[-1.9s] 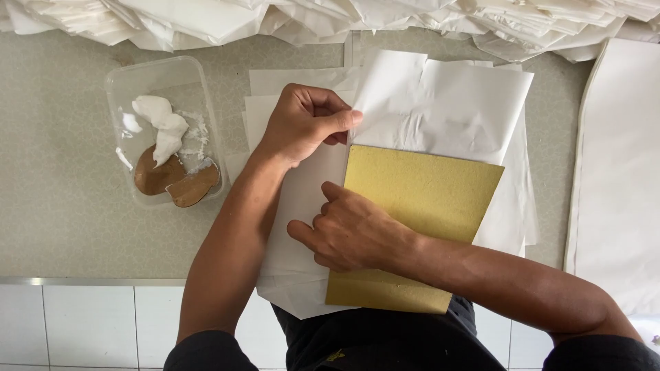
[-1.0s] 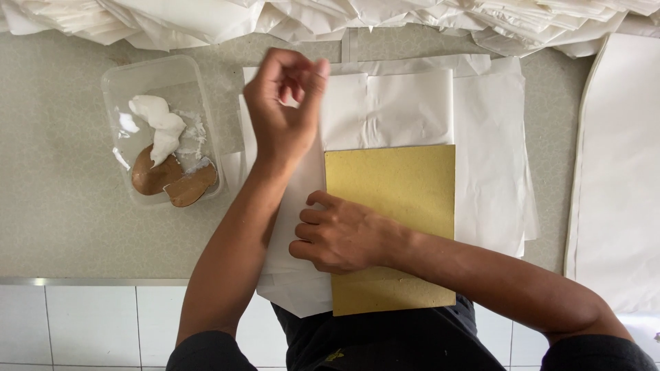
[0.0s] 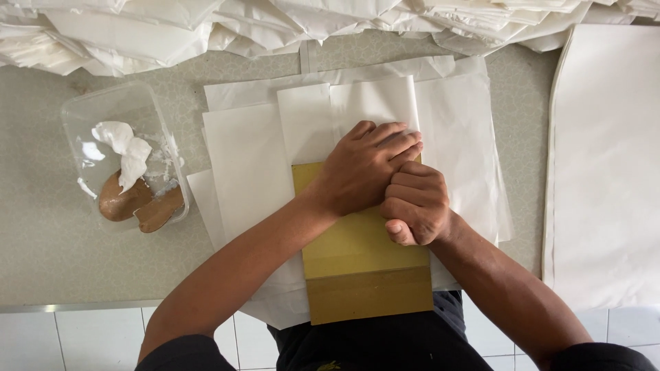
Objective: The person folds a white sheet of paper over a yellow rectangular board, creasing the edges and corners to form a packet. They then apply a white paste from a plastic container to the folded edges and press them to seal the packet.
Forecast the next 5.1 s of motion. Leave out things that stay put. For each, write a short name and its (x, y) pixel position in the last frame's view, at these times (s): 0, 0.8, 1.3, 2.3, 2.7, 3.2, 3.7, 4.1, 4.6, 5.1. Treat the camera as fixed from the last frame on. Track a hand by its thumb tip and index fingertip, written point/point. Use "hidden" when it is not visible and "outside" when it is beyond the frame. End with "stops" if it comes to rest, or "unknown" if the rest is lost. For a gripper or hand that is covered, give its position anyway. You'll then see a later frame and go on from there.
yellow rectangular board: (363, 239) (368, 241) (367, 241) (370, 243) (370, 244) (370, 242) (374, 247) stops
folded white paper sheet: (351, 113) (357, 120) (355, 120) (357, 125) (358, 125) (364, 123) (362, 117) (362, 115) (363, 123) (370, 127)
left hand: (411, 161)/(416, 150) (408, 107)/(407, 60) (406, 87)/(392, 78) (424, 83)/(416, 76) (417, 89)/(419, 73) (422, 95)/(427, 72) (427, 78)/(427, 49) (437, 148)/(430, 148) (436, 127)/(437, 116) (380, 105)/(369, 63)
right hand: (392, 226)/(392, 219) (377, 212)/(390, 210) (366, 208)/(387, 210) (354, 196)/(373, 198) (352, 194)/(373, 199) (353, 191)/(374, 196) (353, 193)/(374, 197) (354, 208)/(371, 209) (351, 242)/(382, 229) (356, 221)/(386, 219)

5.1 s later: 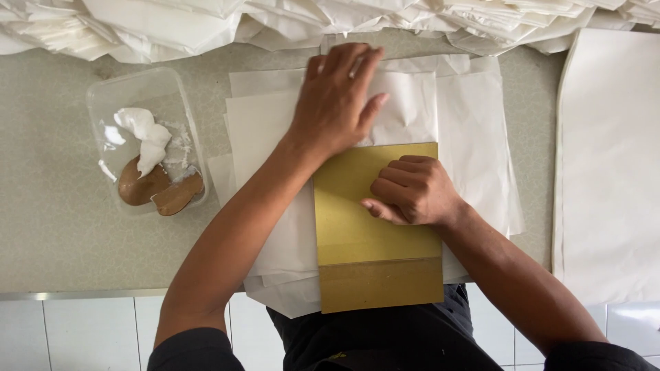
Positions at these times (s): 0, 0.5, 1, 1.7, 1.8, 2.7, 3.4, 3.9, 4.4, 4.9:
folded white paper sheet: (377, 111) (371, 108) (367, 110) (368, 111) (367, 111) (367, 114) (367, 117) (369, 115) (362, 111) (361, 110)
left hand: (387, 91)/(377, 52) (351, 93)/(341, 75) (338, 84)/(340, 68) (336, 86)/(342, 67) (340, 85)/(345, 68) (344, 80)/(340, 63) (348, 83)/(344, 67) (351, 88)/(341, 79) (340, 78)/(320, 72) (341, 80)/(319, 61)
right hand: (363, 199)/(391, 200) (394, 76)/(401, 77) (366, 82)/(367, 75) (359, 89)/(357, 75) (362, 89)/(357, 75) (365, 89)/(360, 73) (369, 86)/(361, 77) (361, 89)/(363, 69) (345, 99)/(364, 74) (353, 87)/(350, 59)

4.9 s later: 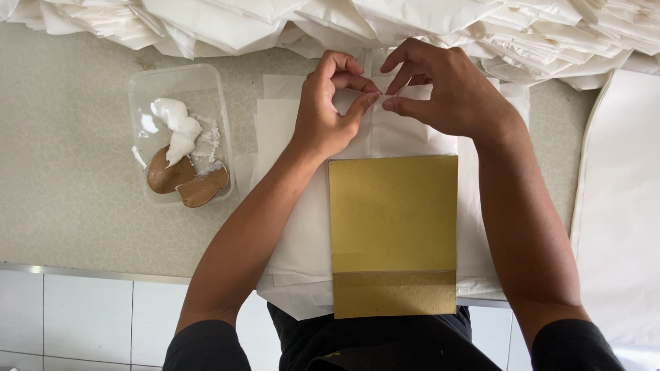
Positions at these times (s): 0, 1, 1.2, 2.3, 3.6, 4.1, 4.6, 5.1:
yellow rectangular board: (394, 236) (401, 239) (402, 235) (410, 235) (406, 239) (401, 248) (397, 211) (396, 200)
folded white paper sheet: (392, 127) (389, 125) (391, 125) (405, 119) (399, 145) (386, 143) (396, 95) (395, 90)
left hand: (376, 95)/(357, 75) (436, 230)/(427, 215) (436, 246)/(425, 219) (443, 243)/(429, 215) (427, 210)/(394, 214) (356, 160)/(350, 171) (334, 126)/(332, 143) (350, 113)/(348, 120)
right hand: (386, 104)/(387, 76) (378, 95)/(380, 98) (378, 92)/(383, 96) (383, 63)/(392, 72) (350, 109)/(422, 136) (375, 151)/(406, 162) (462, 91)/(453, 64) (439, 110)/(447, 106)

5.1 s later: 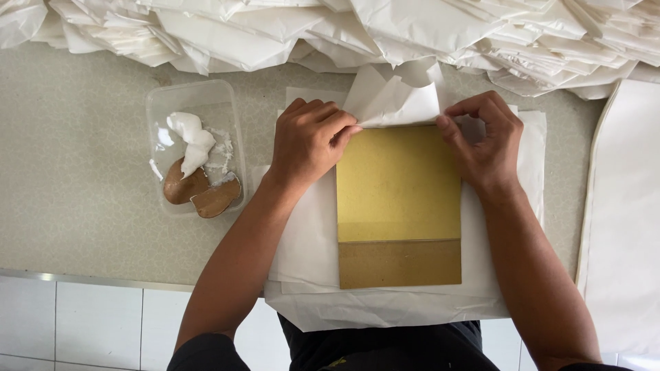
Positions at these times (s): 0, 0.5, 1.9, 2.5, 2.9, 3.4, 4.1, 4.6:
folded white paper sheet: (397, 98) (398, 102) (393, 110) (391, 107) (388, 110) (390, 110) (387, 110) (380, 111)
left hand: (353, 121)/(351, 128) (353, 126)/(356, 132) (378, 149)/(376, 148) (388, 149)/(387, 132) (391, 153)/(393, 149) (394, 157)/(390, 164) (392, 160)/(388, 162) (389, 161)/(388, 175)
right hand: (441, 117)/(449, 113) (441, 124)/(440, 124) (429, 136)/(434, 137) (428, 140)/(432, 139) (427, 141)/(431, 140) (425, 137)/(428, 134) (394, 153)/(395, 137) (389, 158)/(405, 151)

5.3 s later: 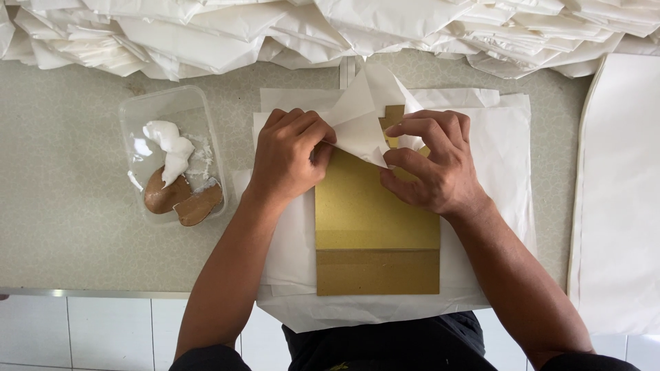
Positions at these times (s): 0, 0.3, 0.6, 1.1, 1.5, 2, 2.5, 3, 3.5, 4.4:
folded white paper sheet: (371, 115) (366, 107) (364, 111) (368, 115) (368, 121) (373, 118) (372, 109) (372, 103) (371, 102) (362, 96)
left hand: (332, 139)/(331, 144) (317, 131)/(321, 140) (331, 140)/(341, 147) (360, 163)/(361, 148) (348, 135)/(349, 122) (360, 154)/(359, 120) (344, 155)/(369, 112) (347, 137)/(353, 125) (341, 120)/(338, 130) (348, 164)/(306, 134)
right hand: (379, 159)/(391, 162) (382, 149)/(391, 156) (375, 159)/(388, 161) (400, 150)/(415, 142) (399, 141)/(406, 140) (416, 134)/(406, 121) (411, 134)/(406, 112) (420, 127)/(409, 115) (418, 125)/(409, 115) (417, 119)/(414, 115)

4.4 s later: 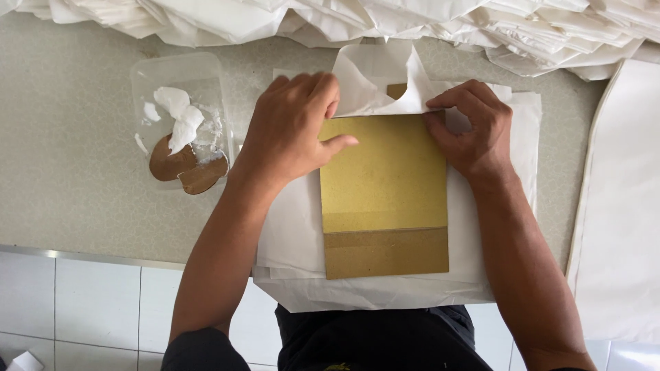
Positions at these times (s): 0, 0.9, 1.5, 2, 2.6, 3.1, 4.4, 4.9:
folded white paper sheet: (382, 82) (382, 92) (385, 97) (385, 100) (381, 102) (381, 107) (377, 109) (370, 113)
left hand: (360, 150)/(324, 114) (340, 113)/(340, 119) (351, 129)/(347, 140) (364, 148)/(356, 149) (362, 141)/(358, 128) (349, 156)/(373, 115) (362, 176)/(371, 61) (363, 178)/(376, 72)
right hand: (433, 111)/(430, 107) (434, 114)/(430, 115) (428, 119)/(429, 122) (421, 126)/(421, 118) (427, 120)/(421, 114) (416, 110)/(420, 103) (410, 119)/(415, 102) (378, 140)/(379, 103)

